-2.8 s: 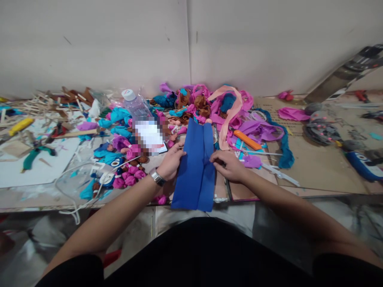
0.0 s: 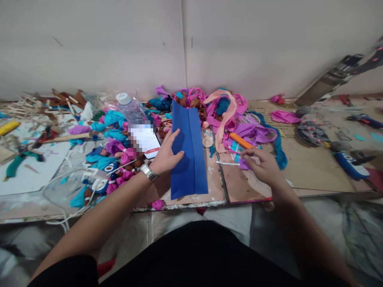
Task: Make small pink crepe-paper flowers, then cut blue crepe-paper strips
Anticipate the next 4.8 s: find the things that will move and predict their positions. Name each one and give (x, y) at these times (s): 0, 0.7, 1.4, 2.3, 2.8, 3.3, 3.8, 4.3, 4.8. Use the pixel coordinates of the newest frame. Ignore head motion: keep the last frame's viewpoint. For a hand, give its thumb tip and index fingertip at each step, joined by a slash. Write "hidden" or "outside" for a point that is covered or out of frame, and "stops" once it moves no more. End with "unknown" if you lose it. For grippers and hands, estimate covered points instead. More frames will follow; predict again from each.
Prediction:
blue crepe-paper sheet: (189, 151) (195, 156) (295, 180) (246, 138) (235, 81) (175, 91) (197, 142) (192, 149) (196, 151)
left hand: (182, 153)/(181, 129) (192, 154)/(191, 134) (223, 202)/(239, 196) (199, 158)/(212, 152) (205, 138)/(212, 112) (180, 131)/(164, 88) (193, 148)/(190, 125) (191, 161)/(188, 140) (188, 190)/(200, 184)
right hand: (245, 156)/(241, 155) (233, 167)/(227, 165) (224, 164)/(215, 160) (220, 154)/(219, 149) (155, 217)/(156, 212) (202, 158)/(197, 158) (223, 150)/(221, 144) (241, 147)/(239, 141) (238, 190)/(235, 189)

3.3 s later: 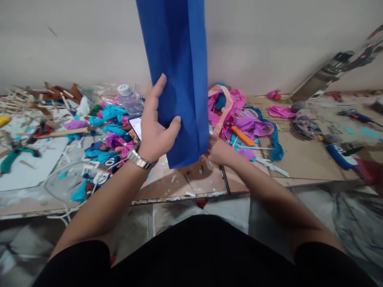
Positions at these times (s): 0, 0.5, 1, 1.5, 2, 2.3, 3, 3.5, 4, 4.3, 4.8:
blue crepe-paper sheet: (180, 80) (197, 136) (193, 142) (198, 143) (197, 145) (201, 152) (205, 158) stops
pink-handled thread snips: hidden hidden hidden (238, 181) (219, 211) (216, 214) (219, 212) stops
left hand: (184, 121)/(169, 77) (194, 141)/(190, 119) (192, 154)/(189, 134) (190, 182)/(202, 176) (197, 176)/(200, 170) (201, 183)/(204, 178) (207, 197)/(214, 192) stops
right hand: (203, 151)/(198, 152) (223, 144)/(221, 138) (240, 140)/(238, 135) (240, 179)/(236, 179) (224, 207)/(216, 211) (217, 209)/(209, 212) (220, 204)/(211, 209) stops

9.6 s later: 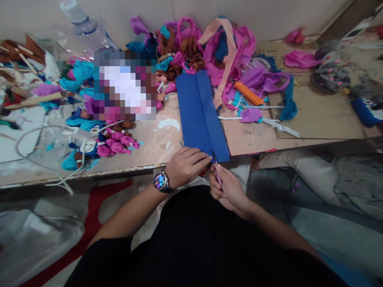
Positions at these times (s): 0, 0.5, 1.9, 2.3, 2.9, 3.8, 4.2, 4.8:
blue crepe-paper sheet: (200, 117) (201, 118) (202, 122) (203, 123) (203, 127) (203, 128) stops
left hand: (205, 165)/(212, 159) (206, 166)/(213, 160) (210, 170)/(216, 165) (209, 170)/(216, 165) (209, 174)/(215, 168) (209, 175)/(216, 170) (210, 180)/(216, 174) (210, 180)/(216, 176)

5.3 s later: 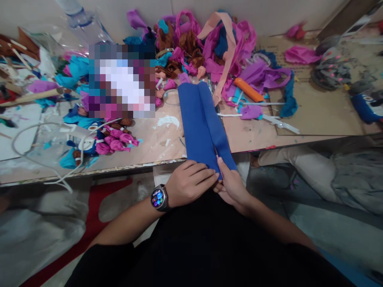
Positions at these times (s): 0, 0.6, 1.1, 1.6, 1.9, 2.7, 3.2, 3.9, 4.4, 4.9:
blue crepe-paper sheet: (204, 131) (204, 132) (204, 130) (204, 132) (203, 132) (203, 133) (209, 139) (207, 146) (207, 148) (207, 149)
left hand: (211, 182)/(218, 177) (209, 163)/(216, 145) (213, 161)/(221, 137) (213, 161)/(222, 133) (214, 161)/(224, 132) (214, 162)/(225, 133) (195, 175)/(192, 168) (206, 167)/(207, 167) stops
right hand: (218, 156)/(220, 173) (218, 157)/(218, 173) (217, 157)/(216, 166) (216, 156)/(217, 166) (217, 156)/(217, 168) (216, 157)/(218, 171) (223, 161)/(221, 174) (222, 168)/(217, 176) (221, 165)/(216, 162) (221, 165)/(217, 163)

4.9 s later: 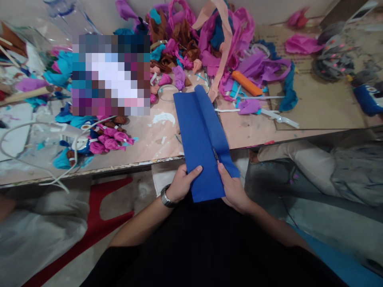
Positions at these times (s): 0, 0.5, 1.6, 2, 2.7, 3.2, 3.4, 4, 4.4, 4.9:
blue crepe-paper sheet: (203, 146) (205, 148) (190, 29) (215, 127) (194, 123) (193, 119) stops
pink-handled thread snips: (218, 162) (224, 173) (260, 131) (253, 118) (240, 143) (220, 179) (217, 182) (212, 181) (211, 177) (211, 175)
left hand: (202, 165)/(204, 164) (202, 163)/(203, 163) (179, 119)/(186, 124) (183, 108)/(186, 101) (178, 96)/(184, 75) (203, 169)/(209, 151) (199, 161)/(210, 151) (198, 161)/(206, 156) stops
right hand: (218, 162)/(214, 160) (225, 170)/(219, 175) (269, 118)/(236, 121) (258, 110)/(225, 115) (224, 146)/(230, 129) (221, 171)/(212, 178) (216, 174)/(208, 179) (211, 170)/(204, 176) (210, 167)/(205, 174) (209, 165)/(205, 174)

